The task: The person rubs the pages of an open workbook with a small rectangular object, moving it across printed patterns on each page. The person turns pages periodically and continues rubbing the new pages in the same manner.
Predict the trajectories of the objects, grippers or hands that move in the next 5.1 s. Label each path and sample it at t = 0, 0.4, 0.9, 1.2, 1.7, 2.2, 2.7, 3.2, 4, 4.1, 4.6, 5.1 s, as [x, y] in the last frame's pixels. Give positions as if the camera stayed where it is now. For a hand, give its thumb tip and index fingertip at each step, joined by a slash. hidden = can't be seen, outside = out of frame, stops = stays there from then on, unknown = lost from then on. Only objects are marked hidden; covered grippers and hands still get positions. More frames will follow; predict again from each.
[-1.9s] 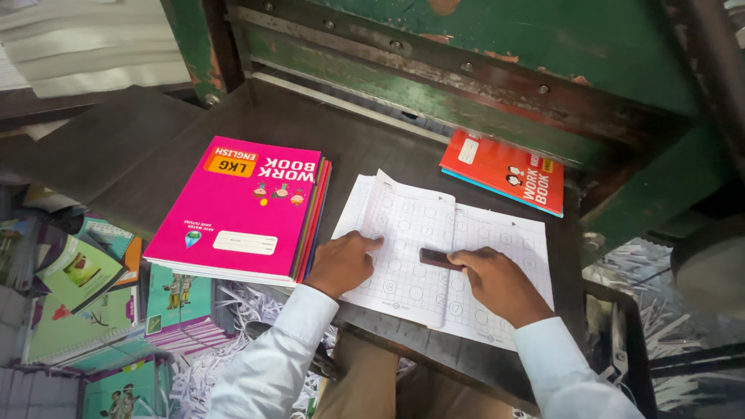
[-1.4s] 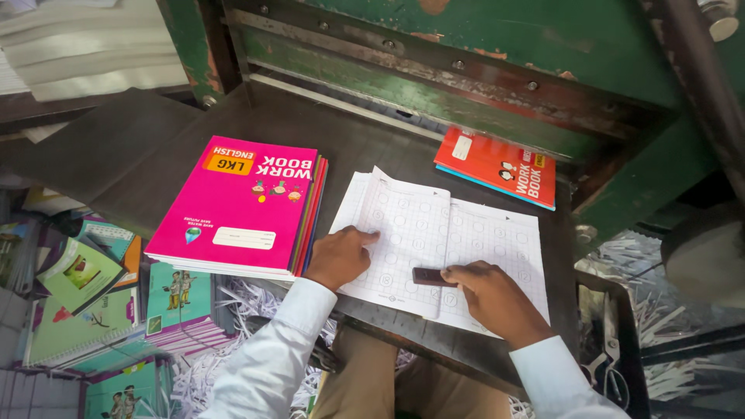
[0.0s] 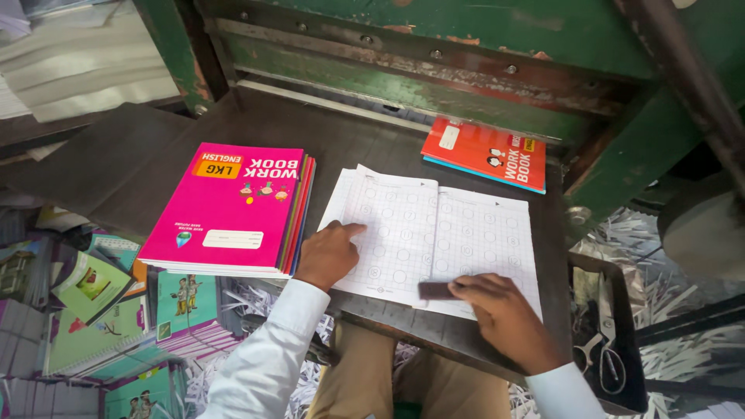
small dark brown rectangular bar: [442, 291] [483, 254] [509, 237] [518, 241] [539, 244] [563, 247] [563, 245] [579, 248] [579, 246] [579, 246] [560, 248] [541, 245]
left hand: [346, 246]/[360, 228] [351, 248]/[362, 215] [463, 287]/[472, 270] [513, 336]/[515, 297] [524, 323]/[518, 308] [527, 298]/[518, 300] [519, 293]/[520, 292] [521, 287]/[525, 276] [508, 276]/[517, 263] [509, 279]/[516, 263] [465, 246]/[464, 214] [400, 233]/[408, 209]
right hand: [468, 301]/[453, 286] [503, 276]/[497, 259] [520, 265]/[520, 248] [527, 262]/[526, 245] [547, 260]/[549, 240] [573, 259]/[577, 239] [570, 259]/[574, 239] [587, 260]/[592, 240] [587, 258]/[593, 239] [587, 258]/[591, 239] [563, 259]/[564, 242] [542, 262]/[547, 246]

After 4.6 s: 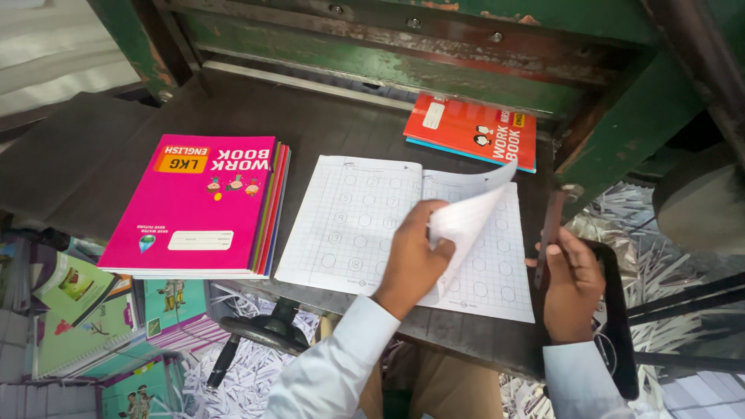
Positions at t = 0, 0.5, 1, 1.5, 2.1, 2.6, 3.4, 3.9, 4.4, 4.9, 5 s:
small dark brown rectangular bar: [549, 236] [530, 234] [486, 238] [471, 247] [472, 246] [469, 248] [401, 235] [404, 222] [405, 204] stops
left hand: [446, 241]/[444, 206] [375, 230]/[383, 204] [328, 236]/[323, 219] [329, 253]/[331, 227] [318, 249]/[330, 229] [314, 247]/[330, 229] [313, 248]/[329, 233] [313, 251]/[329, 234] [315, 252]/[330, 234] [339, 254]/[336, 243] [350, 266]/[330, 251]
right hand: [553, 248]/[555, 229] [531, 252]/[536, 234] [501, 263]/[498, 243] [492, 275]/[481, 255] [495, 272]/[481, 255] [494, 272]/[481, 257] [430, 254]/[403, 240] [429, 240]/[405, 230] [424, 217]/[410, 213] stops

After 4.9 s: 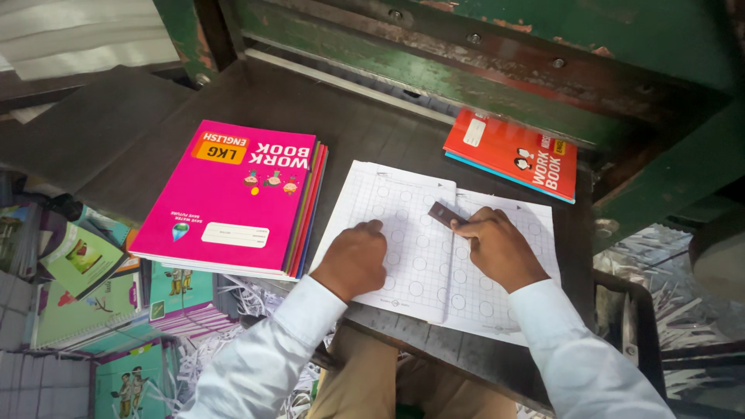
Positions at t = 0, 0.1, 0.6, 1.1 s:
small dark brown rectangular bar: [449, 218] [451, 218] [451, 199] [450, 184]
left hand: [379, 263]/[377, 251] [390, 276]/[370, 258] [393, 287]/[373, 254] [393, 286]/[374, 253]
right hand: [472, 237]/[454, 228] [473, 236]/[455, 226] [466, 216]/[454, 208] [458, 191]/[454, 189]

